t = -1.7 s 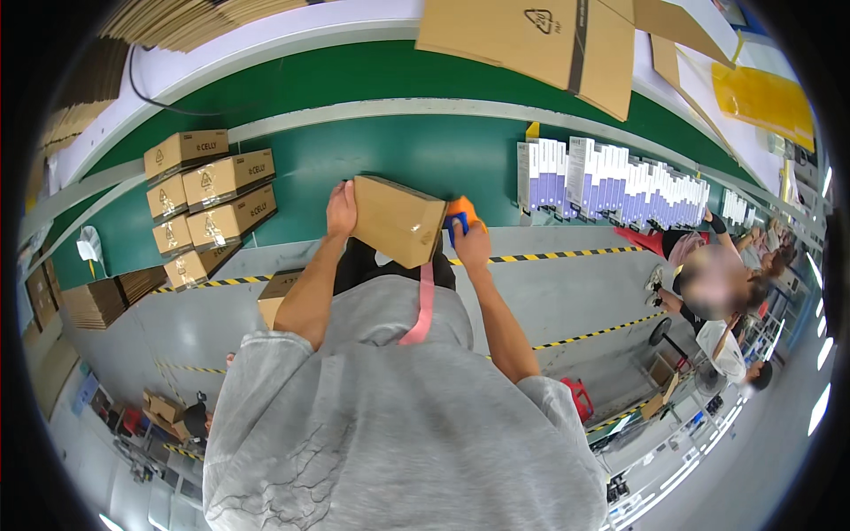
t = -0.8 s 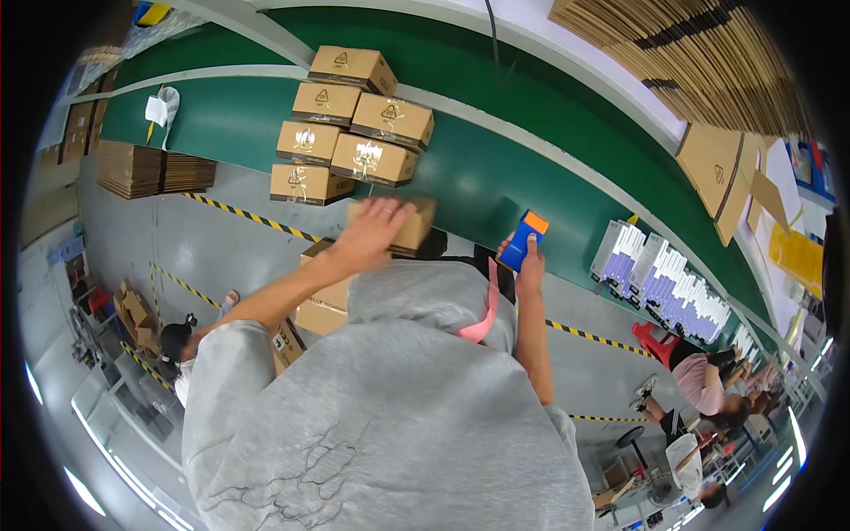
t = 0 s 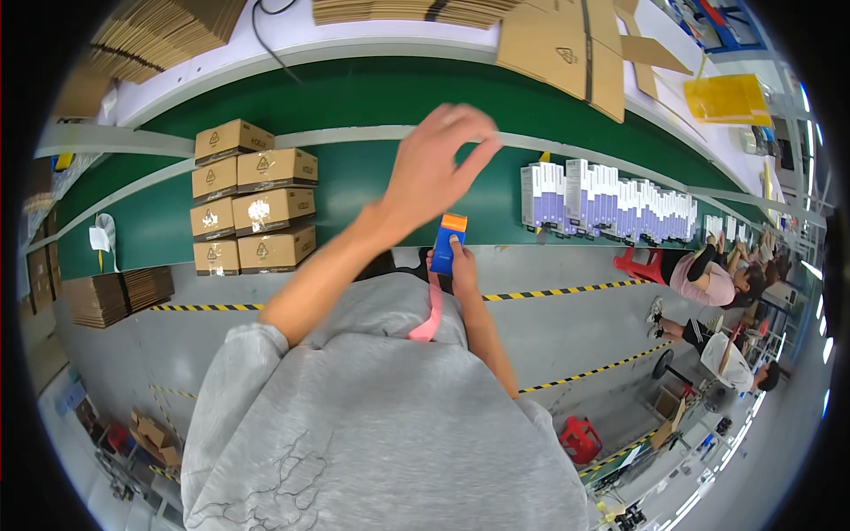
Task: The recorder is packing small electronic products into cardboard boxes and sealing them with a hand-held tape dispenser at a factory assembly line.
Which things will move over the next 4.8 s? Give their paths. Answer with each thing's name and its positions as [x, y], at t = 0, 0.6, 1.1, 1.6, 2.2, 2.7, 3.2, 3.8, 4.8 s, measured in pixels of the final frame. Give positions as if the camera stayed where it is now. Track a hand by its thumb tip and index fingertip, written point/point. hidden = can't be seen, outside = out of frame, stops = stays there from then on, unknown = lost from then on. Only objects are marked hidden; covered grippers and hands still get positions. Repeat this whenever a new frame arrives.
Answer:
blue and orange tape dispenser: [449, 243] [478, 247] [498, 210] [602, 190] [468, 208] [472, 208] [436, 217] [511, 198] [516, 192]
brown folding cardboard carton: [564, 46] [577, 61] [556, 9] [497, 156] [417, 225] [408, 214] [393, 156] [467, 207] [476, 200]
flat Celly cardboard carton: hidden hidden hidden hidden [427, 249] [442, 233] [392, 218] [362, 186] [362, 186]
left hand: [495, 148]/[490, 142] [558, 85]/[564, 44] [532, 5]/outside [419, 264]/[411, 231] [386, 281]/[397, 251] [396, 261]/[403, 237] [363, 232]/[354, 219] [420, 254]/[431, 235] [453, 250]/[446, 235]
right hand: [454, 235]/[441, 244] [484, 240]/[471, 250] [504, 204]/[489, 213] [571, 199]/[587, 182] [451, 222]/[456, 212] [462, 213]/[459, 207] [434, 229]/[437, 222] [509, 185]/[504, 189] [511, 179]/[512, 185]

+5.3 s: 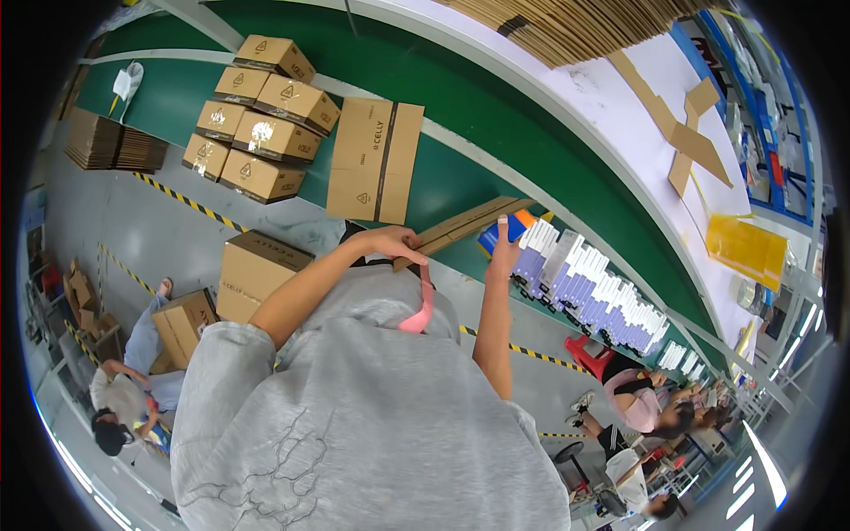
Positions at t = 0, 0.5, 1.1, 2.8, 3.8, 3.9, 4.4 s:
blue and orange tape dispenser: [506, 231] [530, 224] [517, 225] [505, 228] [443, 245] stops
brown folding cardboard carton: [462, 226] [472, 222] [472, 217] [438, 224] [423, 228] stops
left hand: [426, 264]/[416, 249] [420, 248]/[410, 239] [413, 241]/[417, 235] [426, 226]/[405, 191] [420, 203]/[396, 182] [419, 202]/[396, 181] [422, 221]/[423, 216]
right hand: [502, 218]/[511, 222] [508, 225]/[519, 227] [502, 217]/[513, 222] [495, 230]/[500, 225] [442, 247]/[449, 243] stops

